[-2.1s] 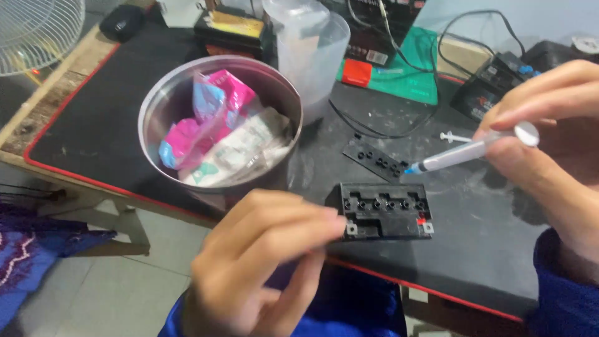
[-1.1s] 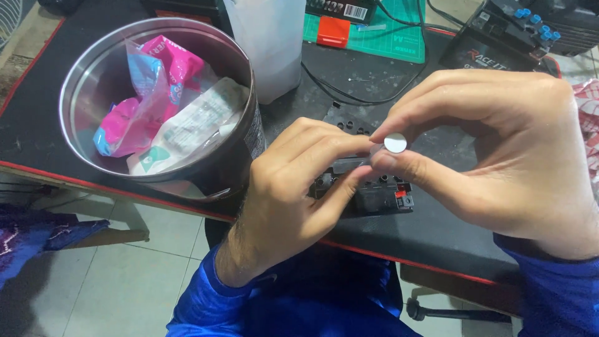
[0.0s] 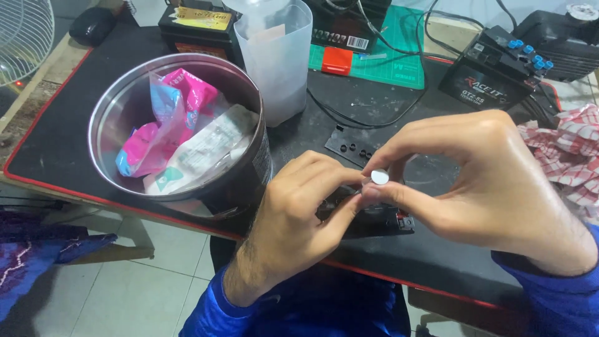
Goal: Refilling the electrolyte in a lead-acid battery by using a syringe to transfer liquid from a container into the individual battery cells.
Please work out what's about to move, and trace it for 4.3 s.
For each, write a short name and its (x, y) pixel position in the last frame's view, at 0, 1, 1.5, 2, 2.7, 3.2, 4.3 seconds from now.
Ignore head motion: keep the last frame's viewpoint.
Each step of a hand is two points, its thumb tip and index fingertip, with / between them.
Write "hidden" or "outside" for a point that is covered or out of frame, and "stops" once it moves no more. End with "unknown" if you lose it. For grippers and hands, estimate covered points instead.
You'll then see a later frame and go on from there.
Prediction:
clear syringe with white plunger and blue tip: (371, 183) (366, 181) (367, 180) (372, 179) (377, 180) (380, 177) (385, 176)
left hand: (366, 192)/(361, 183) (358, 186)/(367, 181) (365, 197)/(363, 186) (352, 215)/(368, 202) (373, 229)/(381, 190) (366, 231)/(381, 191) (374, 230)/(388, 189)
right hand: (356, 195)/(370, 184) (378, 161)/(386, 164) (370, 175)/(380, 173) (365, 183)/(374, 177) (392, 154)/(398, 163) (402, 137)/(405, 139) (409, 139)/(417, 139)

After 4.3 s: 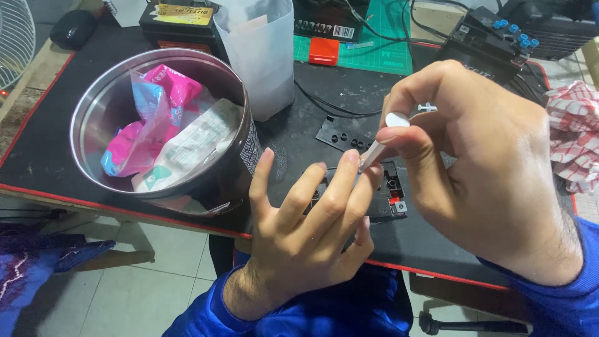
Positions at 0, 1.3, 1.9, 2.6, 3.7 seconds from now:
left hand: (361, 215)/(373, 173) (362, 223)/(368, 174) (363, 190)/(360, 175) (361, 179)/(353, 155) (360, 183)/(355, 169)
right hand: (387, 119)/(397, 119) (388, 132)/(396, 127) (388, 129)/(401, 123) (386, 129)/(397, 125) (374, 151)/(375, 150)

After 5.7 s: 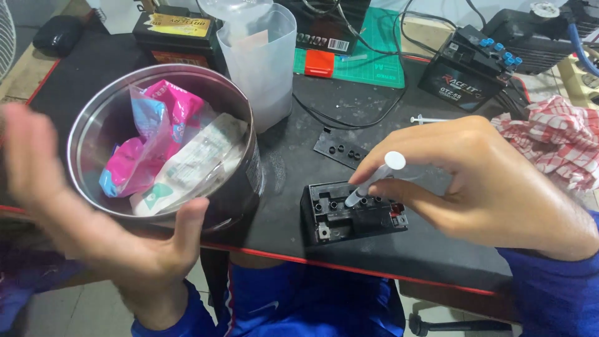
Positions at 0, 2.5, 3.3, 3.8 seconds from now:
clear syringe with white plunger and blue tip: (373, 181) (194, 100) (176, 68) (162, 42)
left hand: (202, 207)/(41, 125) (124, 219)/(100, 141) (156, 153)/(102, 87) (160, 120)/(123, 82)
right hand: (371, 190)/(357, 187) (217, 26)/(271, 83) (212, 135)/(209, 138) (133, 42)/(180, 80)

